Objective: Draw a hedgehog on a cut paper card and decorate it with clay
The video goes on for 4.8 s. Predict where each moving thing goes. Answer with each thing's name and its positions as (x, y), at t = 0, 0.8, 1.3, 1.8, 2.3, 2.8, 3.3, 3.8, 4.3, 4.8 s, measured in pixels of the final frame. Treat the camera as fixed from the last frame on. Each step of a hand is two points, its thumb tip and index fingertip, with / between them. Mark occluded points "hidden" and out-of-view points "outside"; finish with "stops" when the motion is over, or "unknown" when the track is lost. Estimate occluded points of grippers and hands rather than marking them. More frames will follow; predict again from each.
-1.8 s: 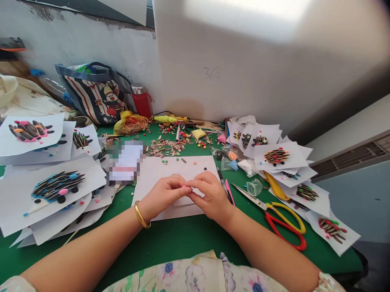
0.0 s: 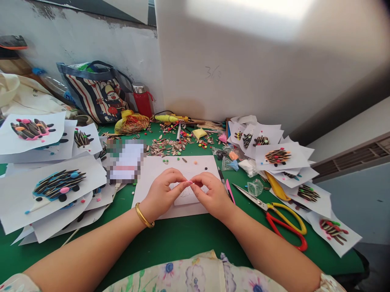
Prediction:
pink clay piece: (190, 182) (192, 189) (194, 189) (193, 185) (195, 188) (193, 186) (193, 186) (188, 191) (185, 196) (184, 196)
left hand: (190, 183)/(188, 185) (193, 187)/(192, 192) (195, 190)/(193, 195) (191, 183)/(190, 192) (193, 188)/(192, 194) (192, 184)/(190, 191) (192, 185)/(190, 192) (183, 183)/(185, 183) (179, 193)/(183, 196) (180, 198)/(186, 196)
right hand: (191, 185)/(190, 184) (187, 192)/(185, 186) (188, 192)/(185, 189) (191, 189)/(189, 186) (190, 190)/(188, 190) (190, 190)/(189, 186) (191, 188)/(189, 186) (194, 188)/(191, 189) (187, 190)/(183, 192) (194, 190)/(187, 189)

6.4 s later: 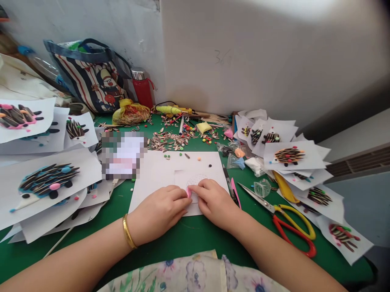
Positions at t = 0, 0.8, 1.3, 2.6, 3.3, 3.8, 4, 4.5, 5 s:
left hand: (185, 208)/(192, 203) (185, 205)/(187, 197) stops

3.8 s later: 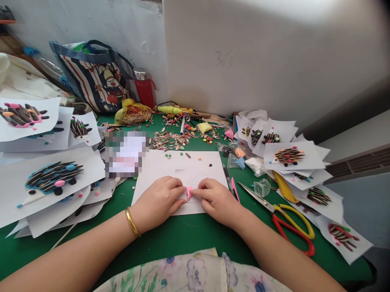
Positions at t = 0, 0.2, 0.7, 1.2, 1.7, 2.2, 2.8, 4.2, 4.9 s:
left hand: (186, 200)/(186, 193) (185, 200)/(186, 194) (186, 201)/(187, 193) (185, 208)/(188, 194) (183, 202)/(186, 193) (184, 202)/(185, 194) (189, 193)/(183, 194) (185, 191)/(183, 194) (183, 192)/(183, 195)

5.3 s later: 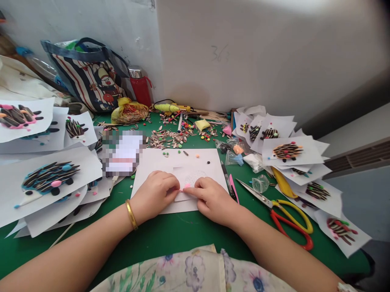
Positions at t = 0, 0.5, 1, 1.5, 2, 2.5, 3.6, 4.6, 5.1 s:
pink sculpting tool: (233, 187) (233, 187) (233, 187) (233, 187) (233, 187) (234, 188) (231, 187) (208, 179) (195, 174)
left hand: (178, 189)/(177, 191) (179, 191)/(179, 192) (180, 192)/(178, 195) (175, 176)/(179, 174) (172, 170)/(171, 172) (167, 169)/(171, 168) (181, 204)/(186, 193) (183, 208)/(190, 196) (184, 208)/(189, 194)
right hand: (200, 199)/(183, 190) (197, 199)/(183, 192) (198, 199)/(182, 193) (196, 198)/(182, 191) (200, 193)/(189, 189) (239, 188)/(239, 191) (233, 189)/(234, 182) (212, 181)/(214, 186) (201, 175)/(195, 173)

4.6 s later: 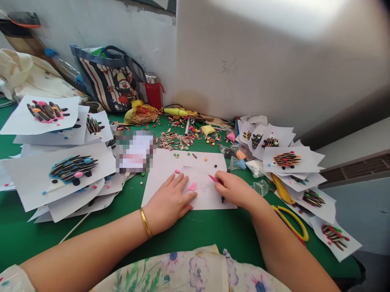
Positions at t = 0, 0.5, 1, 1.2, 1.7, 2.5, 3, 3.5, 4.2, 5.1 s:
pink sculpting tool: (214, 179) (202, 174) (198, 180) (197, 182) (196, 181) (199, 181) (199, 181) (197, 181) (204, 178) (203, 182)
left hand: (190, 205)/(196, 195) (190, 205)/(196, 193) (194, 209)/(197, 186) (194, 210)/(196, 186) (194, 210)/(195, 185) (194, 209)/(195, 185) (197, 212)/(198, 184) (196, 212)/(195, 185) (194, 206)/(194, 183) (199, 212)/(200, 187)
right hand: (217, 182)/(218, 187) (207, 176)/(202, 174) (205, 179)/(200, 181) (203, 181)/(199, 183) (201, 180)/(199, 182) (206, 180)/(203, 183) (205, 180)/(202, 183) (203, 181)/(200, 183) (209, 179)/(206, 180) (207, 185)/(207, 188)

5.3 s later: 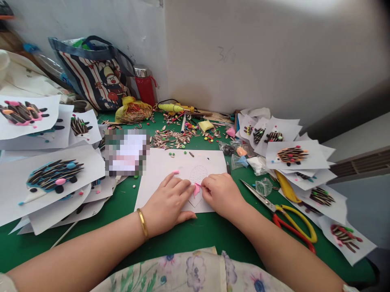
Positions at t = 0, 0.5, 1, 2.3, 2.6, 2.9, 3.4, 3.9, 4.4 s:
paper card with hedgehog sketch: (196, 180) (196, 180) (196, 180) (196, 179) (194, 181) (196, 186) (194, 187) (200, 189) (203, 195)
pink sculpting tool: (199, 185) (200, 184) (199, 187) (202, 178) (201, 177) (201, 177) (207, 176) (207, 184) (205, 187)
left hand: (196, 217)/(197, 189) (196, 216)/(196, 188) (198, 218)/(197, 188) (199, 222)/(200, 202) (176, 182)/(175, 183) (168, 173)/(173, 171) (166, 167)/(166, 169) (192, 199)/(197, 188) (203, 215)/(203, 190)
right hand: (204, 186)/(204, 190) (206, 185)/(205, 188) (206, 188)/(205, 192) (208, 181)/(204, 181) (208, 179)/(204, 181) (208, 179)/(204, 181) (213, 176)/(209, 179) (213, 182)/(210, 186) (211, 186)/(209, 190)

